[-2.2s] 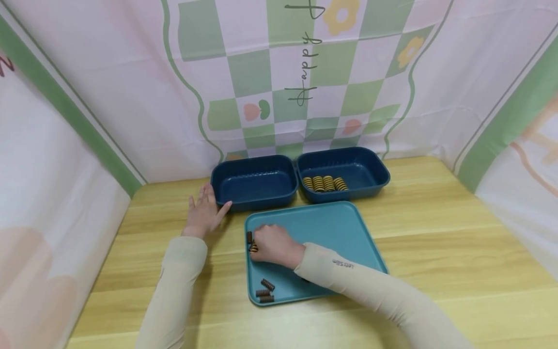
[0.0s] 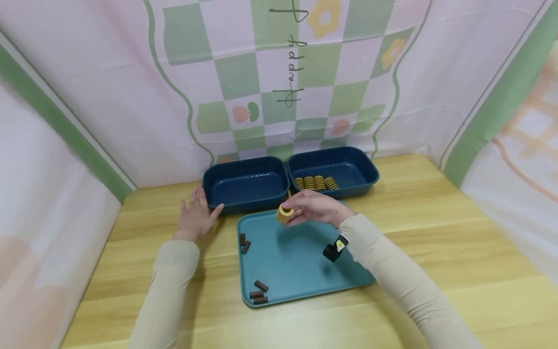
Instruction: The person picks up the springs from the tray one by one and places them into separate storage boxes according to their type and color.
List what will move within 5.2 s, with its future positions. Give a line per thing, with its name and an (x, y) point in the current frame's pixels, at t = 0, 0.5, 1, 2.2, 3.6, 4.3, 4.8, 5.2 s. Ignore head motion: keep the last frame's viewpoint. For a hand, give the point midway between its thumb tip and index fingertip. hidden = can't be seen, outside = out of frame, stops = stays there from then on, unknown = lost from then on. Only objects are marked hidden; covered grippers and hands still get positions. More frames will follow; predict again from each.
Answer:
yellow spring: (285, 214) (300, 202) (322, 184) (339, 177) stops
right hand: (294, 210) (309, 198) (332, 178) (348, 176) (370, 168) stops

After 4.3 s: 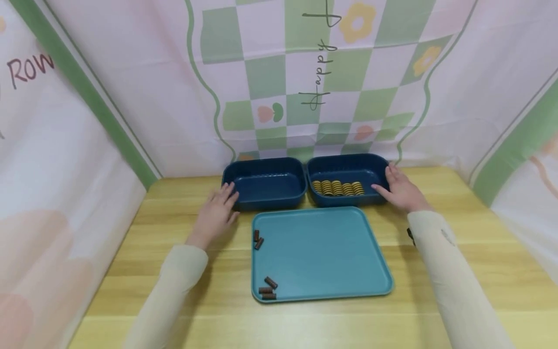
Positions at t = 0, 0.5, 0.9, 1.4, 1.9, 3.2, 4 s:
small brown spring: (255, 236) (258, 234) (259, 233) (260, 232) (261, 230) (259, 196) (253, 159)
left hand: (251, 201) (272, 235) (269, 232) (270, 232) (275, 235) (270, 196) (262, 159)

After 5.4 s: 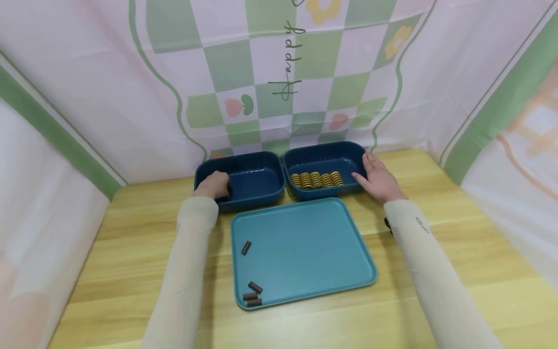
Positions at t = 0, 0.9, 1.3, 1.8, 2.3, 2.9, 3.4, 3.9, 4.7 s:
small brown spring: (246, 248) (246, 248) (247, 244) (245, 245) (246, 244) (252, 240) (254, 233) (255, 230) (253, 221)
left hand: (242, 194) (260, 236) (260, 247) (257, 247) (259, 248) (267, 241) (268, 234) (268, 230) (266, 219)

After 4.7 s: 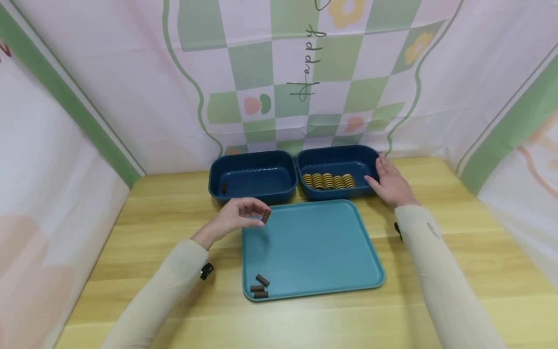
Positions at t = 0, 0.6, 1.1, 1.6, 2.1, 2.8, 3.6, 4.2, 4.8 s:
small brown spring: (265, 216) (234, 179) (234, 183) hidden hidden (236, 188) stops
small brown spring: (262, 280) (262, 280) (262, 280) (262, 280) (262, 280) (262, 280) (266, 278) (267, 275) (268, 253)
left hand: (278, 216) (251, 180) (249, 188) (247, 190) (248, 189) (275, 232) (277, 277) (281, 275) (282, 257)

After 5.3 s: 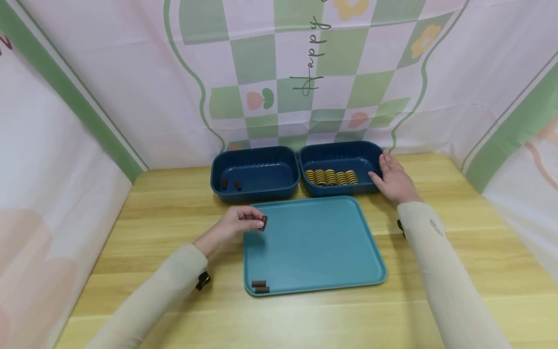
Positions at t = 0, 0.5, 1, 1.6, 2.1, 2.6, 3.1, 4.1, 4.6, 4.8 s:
small brown spring: (262, 223) (260, 204) (247, 171) hidden hidden (249, 184) stops
small brown spring: (259, 283) (259, 283) (259, 283) (259, 283) (259, 283) (259, 283) (259, 283) (264, 279) (265, 268) (266, 259)
left hand: (275, 222) (272, 202) (261, 174) (260, 183) (258, 182) (257, 172) (275, 251) (275, 277) (278, 270) (279, 264)

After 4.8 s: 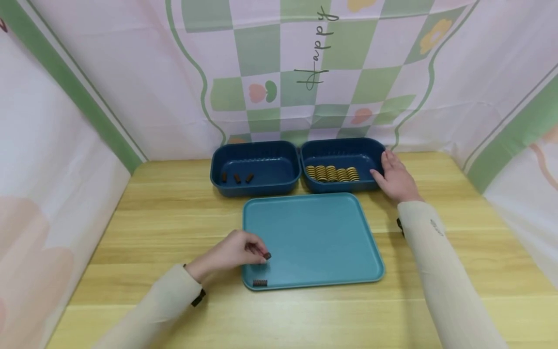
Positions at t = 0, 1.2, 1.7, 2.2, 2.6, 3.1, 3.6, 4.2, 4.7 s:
small brown spring: (265, 255) (257, 216) (245, 170) hidden hidden hidden hidden (242, 180) (242, 180)
left hand: (278, 260) (267, 215) (259, 167) (252, 172) (252, 174) (252, 175) (268, 185) (275, 282) (273, 284)

